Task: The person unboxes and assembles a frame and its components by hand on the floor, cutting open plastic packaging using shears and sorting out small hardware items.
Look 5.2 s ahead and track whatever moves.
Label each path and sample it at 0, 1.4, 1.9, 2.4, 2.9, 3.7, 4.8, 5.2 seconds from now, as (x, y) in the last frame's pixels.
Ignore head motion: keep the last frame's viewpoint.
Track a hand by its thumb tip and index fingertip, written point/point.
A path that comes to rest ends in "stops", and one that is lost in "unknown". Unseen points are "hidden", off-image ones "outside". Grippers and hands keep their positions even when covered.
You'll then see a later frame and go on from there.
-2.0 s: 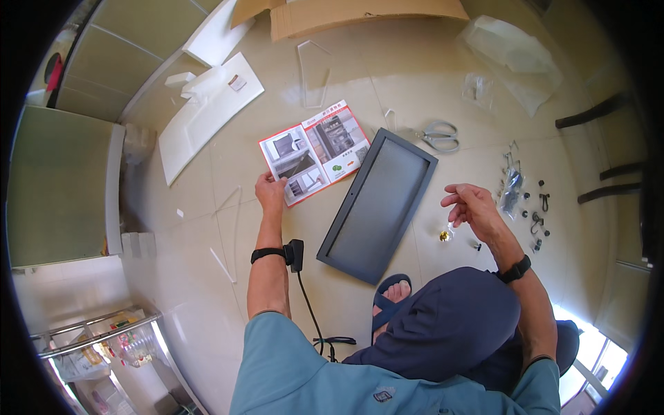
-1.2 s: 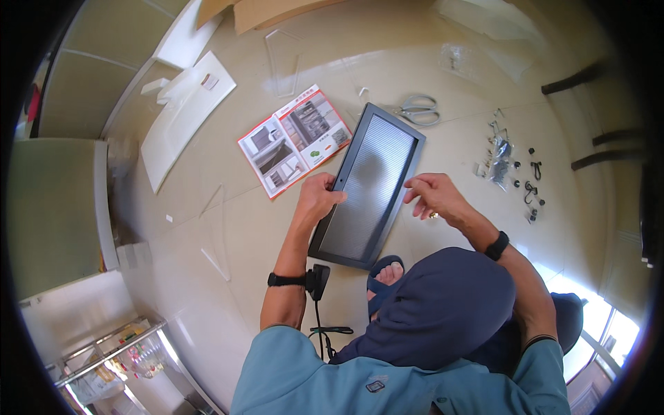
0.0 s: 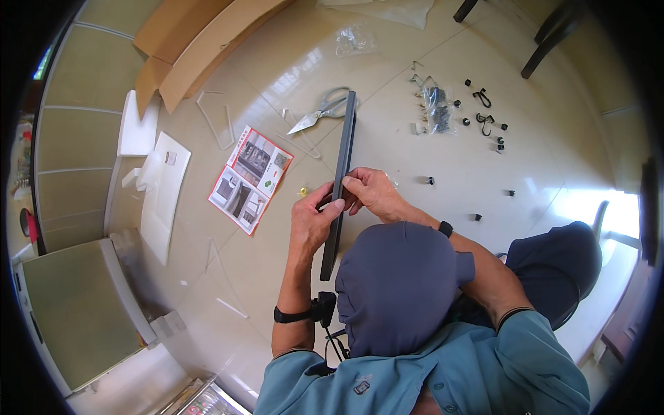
dark gray hinged frame with ribbed door panel: (339, 182) (337, 175) (337, 174) (339, 175) (338, 174) (326, 171) (340, 173) (339, 174)
left hand: (341, 202)/(339, 183) (296, 198)/(300, 175) (295, 196)/(298, 175) (294, 195)/(298, 175) (294, 195)/(297, 175) (296, 200)/(298, 178) (291, 201)/(289, 177) (290, 201)/(288, 177)
right hand: (344, 178)/(341, 186) (376, 177)/(373, 195) (393, 177)/(391, 198) (396, 177)/(396, 195) (395, 177)/(396, 195) (321, 171)/(325, 188) (379, 178)/(382, 191) (403, 176)/(404, 190)

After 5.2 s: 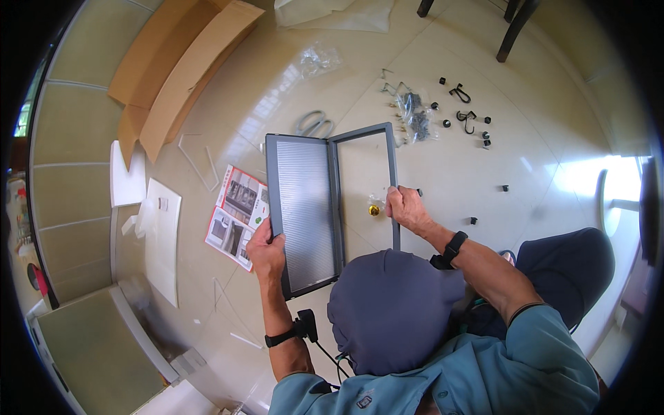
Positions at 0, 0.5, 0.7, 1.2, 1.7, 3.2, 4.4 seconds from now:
dark gray hinged frame with ribbed door panel: (322, 205) (321, 203) (319, 206) (314, 203) (312, 202) (306, 190) (307, 194)
left hand: (282, 235)/(275, 212) (283, 234)/(277, 212) (285, 235)/(282, 214) (288, 229)/(280, 206) (302, 227)/(286, 207) (322, 245)/(281, 209) (337, 245)/(283, 214)
right hand: (390, 192)/(394, 206) (385, 193)/(391, 205) (369, 191)/(376, 210) (347, 191)/(360, 214) (340, 192)/(354, 213) (331, 188)/(342, 208) (405, 88)/(404, 85)

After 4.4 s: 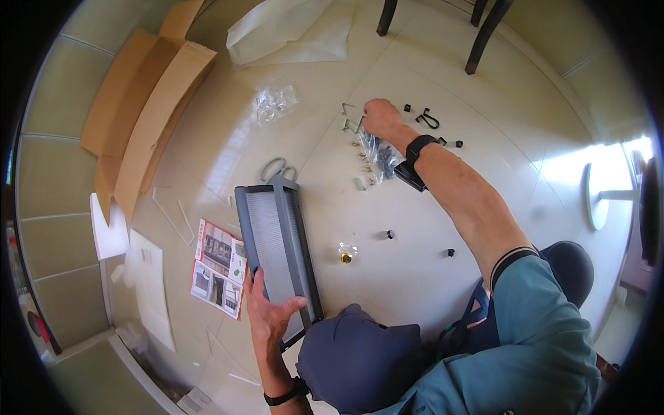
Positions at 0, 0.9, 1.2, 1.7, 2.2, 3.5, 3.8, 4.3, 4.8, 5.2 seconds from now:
dark gray hinged frame with ribbed door panel: (276, 252) (275, 256) (276, 257) (276, 258) (276, 255) (275, 256) (278, 253) (287, 248) (300, 244) (303, 243)
small silver metal bracket: (360, 123) (350, 138) (339, 161) (334, 181) (334, 170) (319, 175) (320, 162) (284, 164) (308, 161) (320, 163)
left hand: (310, 301)/(256, 272) (307, 300)/(257, 270) (311, 297)/(260, 267) (312, 298)/(260, 267) (310, 297)/(262, 267) (311, 298)/(258, 267) (311, 296)/(259, 265) (323, 296)/(263, 267) (321, 295)/(270, 256) (319, 296)/(273, 251)
right hand: (367, 119)/(367, 115) (356, 135)/(357, 137) (345, 159)/(345, 161) (342, 179)/(341, 180) (332, 170)/(332, 172) (327, 172)/(326, 173) (328, 158)/(328, 161) (292, 156)/(295, 162) (315, 153)/(315, 159) (328, 154)/(327, 161)

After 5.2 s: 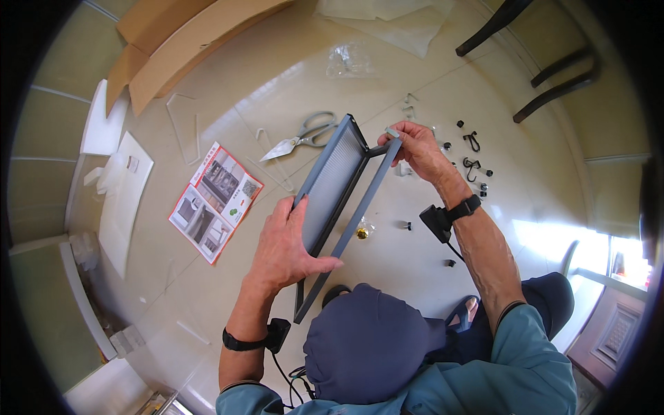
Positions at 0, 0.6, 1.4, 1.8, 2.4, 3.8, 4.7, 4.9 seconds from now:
right hand: (392, 129)/(387, 135) (390, 131)/(390, 133) (385, 137)/(384, 137) (387, 142)/(382, 142) (389, 150)/(386, 148) (391, 152)/(388, 147) stops

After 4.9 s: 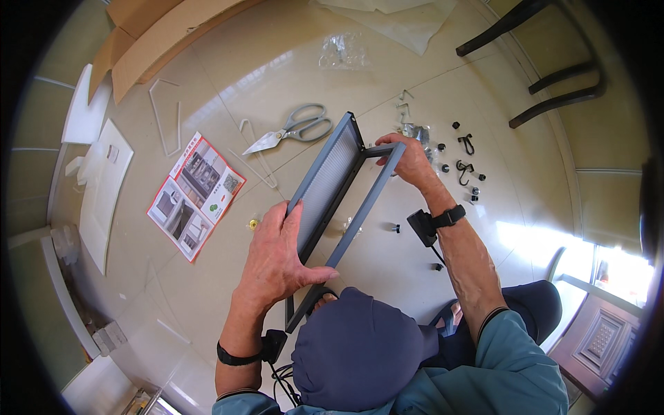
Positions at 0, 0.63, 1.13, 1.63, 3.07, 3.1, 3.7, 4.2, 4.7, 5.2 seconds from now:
right hand: (385, 152)/(379, 147) (377, 143)/(376, 149) (374, 141)/(373, 145) (373, 143)/(375, 146) (378, 153)/(374, 153) stops

